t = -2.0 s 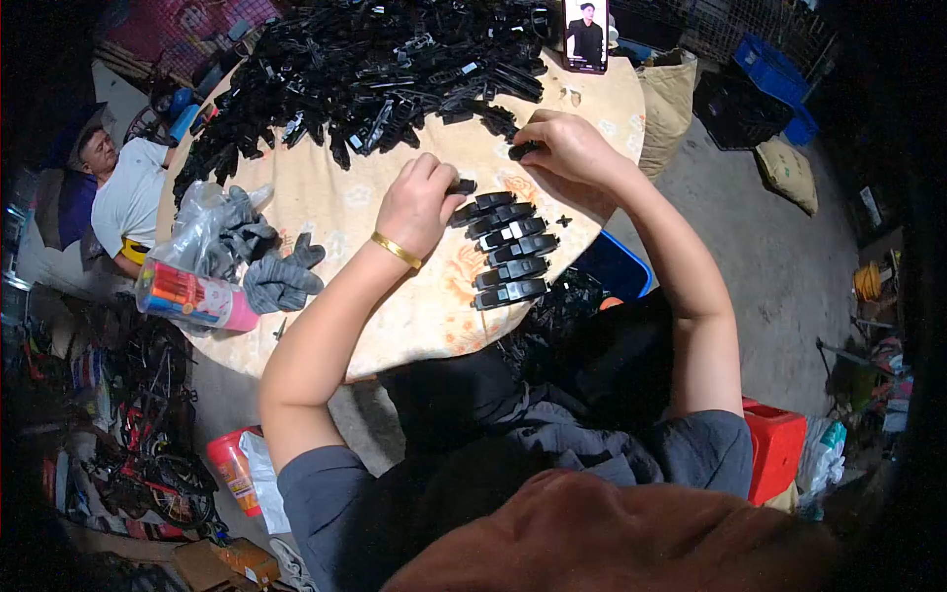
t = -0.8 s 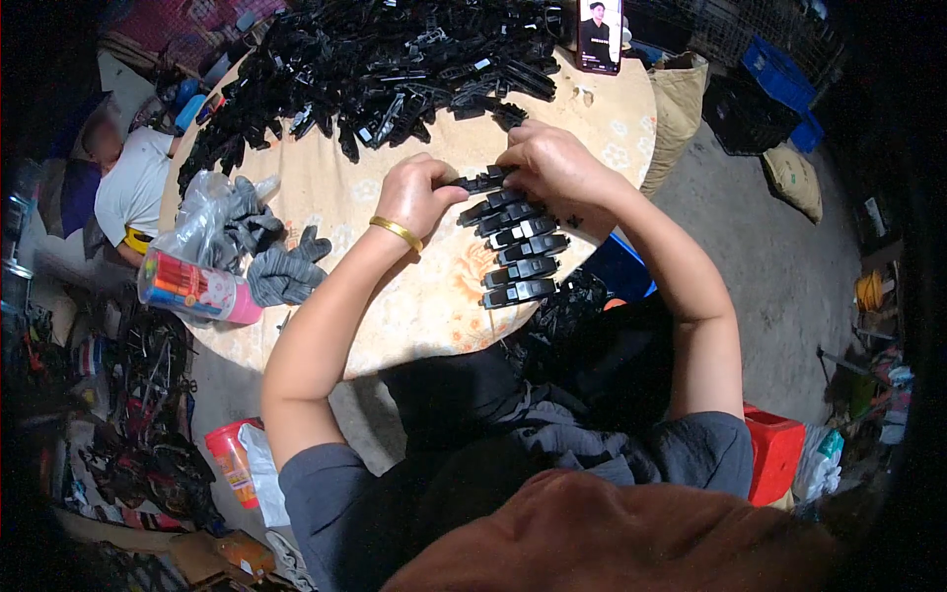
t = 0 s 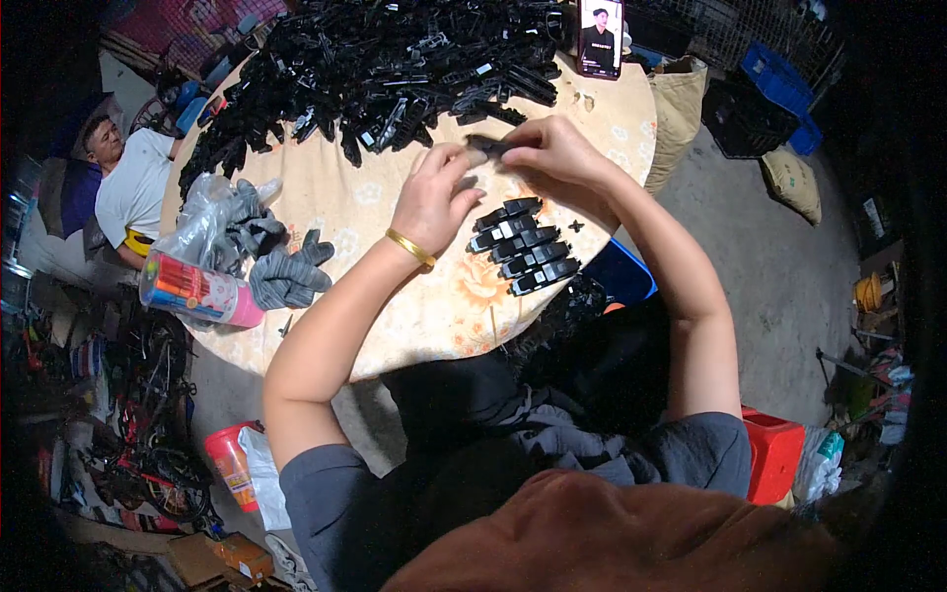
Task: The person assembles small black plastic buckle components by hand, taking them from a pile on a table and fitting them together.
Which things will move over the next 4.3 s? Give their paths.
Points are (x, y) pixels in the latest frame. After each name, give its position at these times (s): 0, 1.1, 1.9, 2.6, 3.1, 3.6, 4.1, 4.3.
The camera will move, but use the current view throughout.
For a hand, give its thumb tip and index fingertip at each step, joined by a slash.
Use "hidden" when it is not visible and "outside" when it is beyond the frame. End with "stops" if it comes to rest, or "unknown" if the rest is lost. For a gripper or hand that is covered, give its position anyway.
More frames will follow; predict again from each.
black plastic buckle: (485, 145) (482, 179) (478, 180) (477, 229) stops
black plastic buckle: hidden hidden hidden hidden (445, 140) (466, 175) (477, 187) (478, 183)
left hand: (479, 184)/(478, 161) (472, 192)/(463, 177) (462, 196)/(450, 185) (426, 144)/(408, 111) (436, 158)/(439, 135) (449, 161)/(457, 166) (463, 197)/(464, 179) (467, 194)/(461, 177)
right hand: (504, 161)/(503, 148) (506, 182)/(493, 169) (506, 182)/(504, 165) (516, 101)/(496, 85) (517, 94)/(510, 90) (515, 144)/(516, 139) (495, 156)/(495, 148) (492, 147)/(493, 134)

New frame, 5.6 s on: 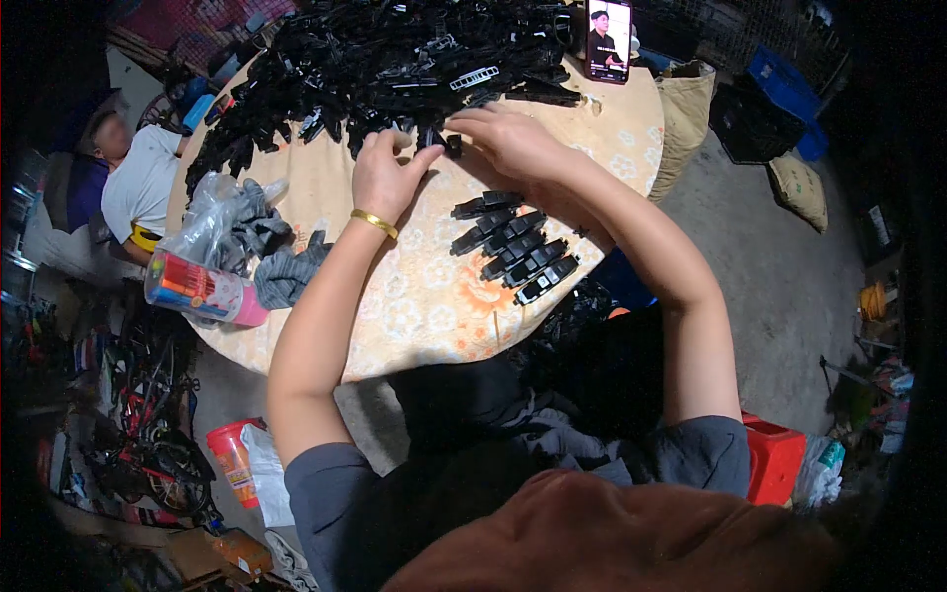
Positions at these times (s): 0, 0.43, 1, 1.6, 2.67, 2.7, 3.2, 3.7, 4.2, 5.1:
black plastic buckle: (426, 142) (460, 172) (481, 175) (495, 193) (490, 195) (490, 195) (490, 195) (490, 195) (481, 207) hidden
black plastic buckle: hidden hidden (442, 138) (442, 138) (439, 155) (438, 155) (452, 165) (478, 168) (485, 187) hidden
pile of black buckle parts: (404, 71) (404, 71) (404, 71) (404, 71) (404, 71) (404, 71) (404, 71) (404, 71) (404, 71) (421, 54)
left hand: (437, 150)/(409, 151) (451, 178)/(443, 165) (466, 188)/(456, 176) (477, 189)/(470, 177) (444, 147)/(429, 116) (442, 147)/(424, 115) (456, 164)/(437, 142) (458, 178)/(449, 165) (428, 133)/(422, 137) (460, 118)/(431, 95)
right hand: (470, 146)/(452, 132) (492, 157)/(475, 133) (519, 176)/(510, 157) (499, 138)/(500, 131) (521, 168)/(514, 151) (523, 170)/(517, 153) (515, 173)/(516, 158) (506, 168)/(504, 152) (484, 198)/(473, 167) (590, 345)/(544, 317)

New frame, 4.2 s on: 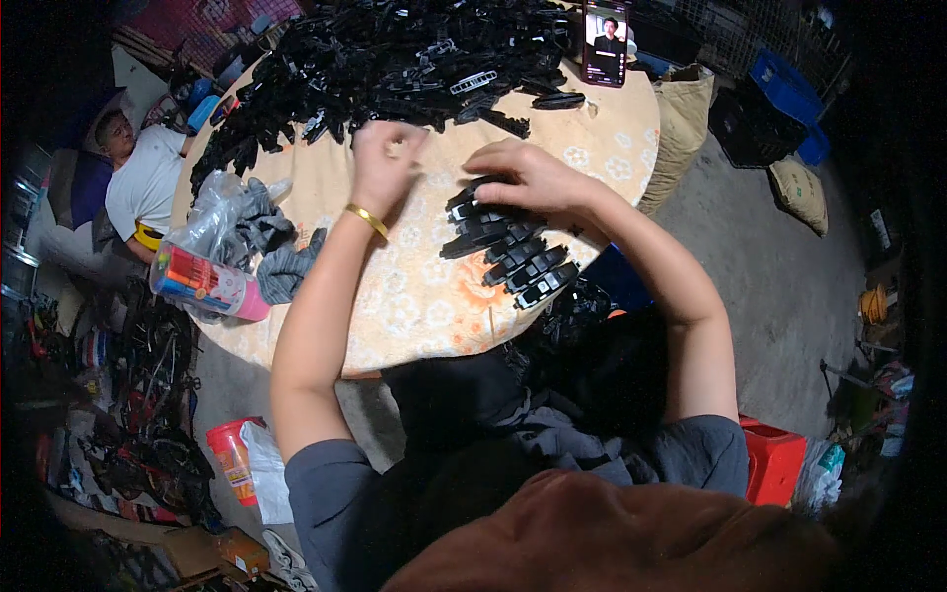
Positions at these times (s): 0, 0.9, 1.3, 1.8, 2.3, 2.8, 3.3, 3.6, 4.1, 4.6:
pile of black buckle parts: (404, 71) (418, 59) (419, 61) (449, 65) (441, 76) (431, 85) stops
black plastic buckle: hidden hidden hidden hidden hidden hidden hidden hidden (490, 213) (530, 245)
left hand: (425, 136)/(420, 140) (456, 121)/(429, 99) (388, 56)/(380, 57) (461, 81)/(454, 75) (470, 153)/(467, 123) (503, 231)/(494, 192) (503, 219)/(500, 193) (497, 207)/(502, 181) (481, 214)/(491, 196) (524, 258)/(529, 230)
right hand: (478, 198)/(468, 168) (582, 341)/(536, 313) (541, 143)/(554, 105) (524, 160)/(524, 108) (502, 143)/(503, 126) (516, 138)/(490, 115) (524, 159)/(519, 148) (540, 224)/(535, 208) (538, 205)/(532, 185) (546, 200)/(545, 178)

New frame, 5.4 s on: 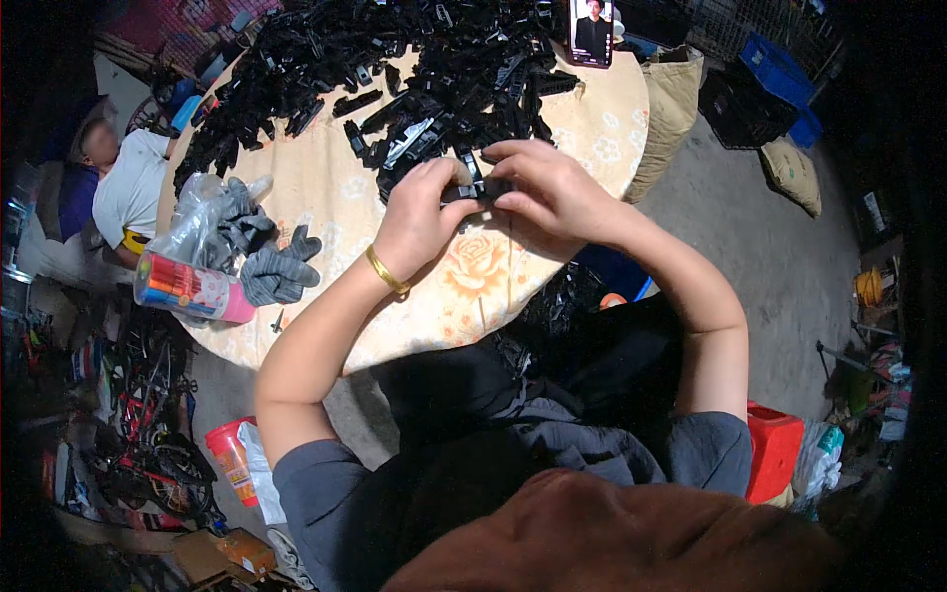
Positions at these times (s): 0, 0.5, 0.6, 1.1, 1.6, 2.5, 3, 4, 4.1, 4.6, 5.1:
black plastic buckle: (473, 191) (479, 174) (475, 200) (495, 227) (497, 230) (480, 286) stops
black plastic buckle: hidden hidden hidden hidden hidden hidden (457, 204) (466, 229) (464, 230) (468, 256) (468, 256)
left hand: (473, 206)/(460, 184) (426, 169)/(438, 145) (423, 156)/(429, 131) (477, 247)/(465, 233) (478, 246)/(470, 235) (447, 199)/(442, 175) (448, 208)/(447, 189) (459, 247)/(450, 228) (457, 250)/(448, 230) (427, 183)/(430, 161) (454, 198)/(458, 172)
right hand: (504, 200)/(500, 172) (509, 176)/(501, 147) (506, 200)/(494, 175) (531, 231)/(516, 204) (520, 241)/(509, 216) (436, 151)/(419, 137) (495, 220)/(493, 213) (492, 242)/(484, 220) (486, 244)/(486, 224) (498, 100)/(472, 76) (467, 56)/(461, 54)

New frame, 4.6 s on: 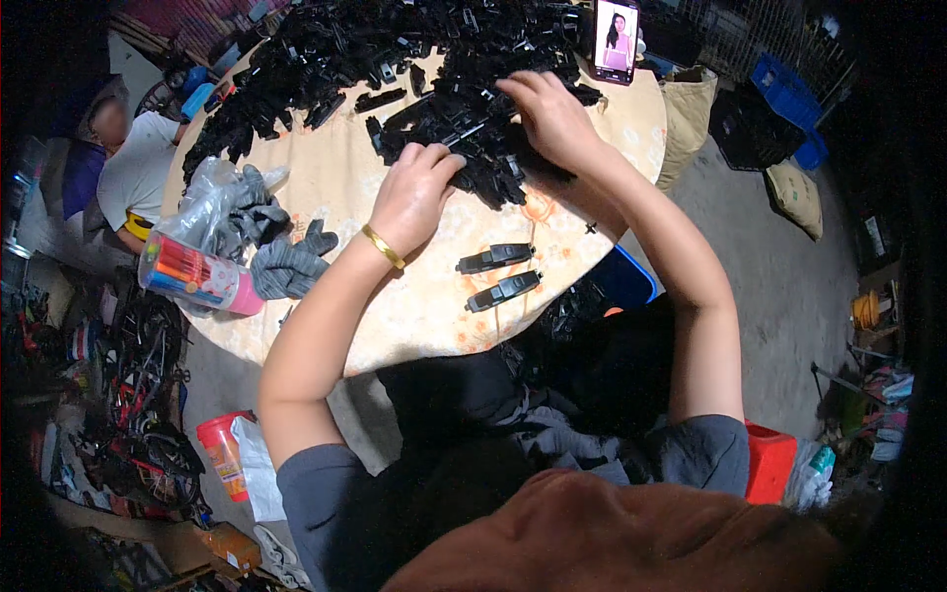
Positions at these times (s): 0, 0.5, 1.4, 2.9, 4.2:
black plastic buckle: hidden hidden (468, 211) (504, 235) (502, 262)
left hand: (452, 185)/(456, 163) (479, 203)/(484, 177) (458, 203)/(473, 180) (487, 246)/(475, 228) (486, 222)/(481, 200)
right hand: (526, 109)/(503, 82) (496, 62)/(489, 60) (526, 221)/(521, 197) (523, 247)/(514, 225) (452, 83)/(450, 83)

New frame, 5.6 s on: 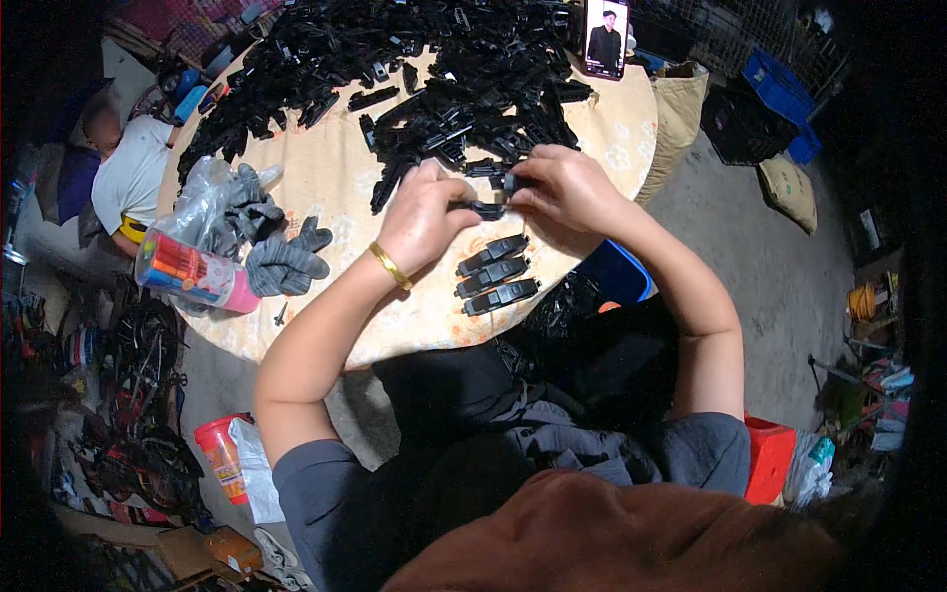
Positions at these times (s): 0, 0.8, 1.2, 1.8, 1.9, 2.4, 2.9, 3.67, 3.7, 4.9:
black plastic buckle: (476, 209) (506, 243) (496, 247) stops
black plastic buckle: (488, 169) (488, 169) (492, 179) (487, 208) (490, 206) (488, 207) (490, 207) (497, 233) stops
left hand: (473, 217)/(466, 198) (483, 244)/(472, 228) (482, 192)/(489, 167) (476, 206)/(497, 184) (476, 212)/(491, 189) (466, 222)/(456, 207) (469, 222)/(456, 209) (457, 175)/(466, 160) (459, 177)/(465, 164) (456, 185)/(458, 184)
right hand: (522, 199)/(519, 176) (512, 200)/(511, 181) (513, 199)/(512, 178) (531, 189)/(537, 174) (529, 209)/(527, 182) (522, 212)/(519, 195) (526, 216)/(522, 198) (457, 108)/(462, 98) (447, 98)/(453, 87) (509, 154)/(509, 140)

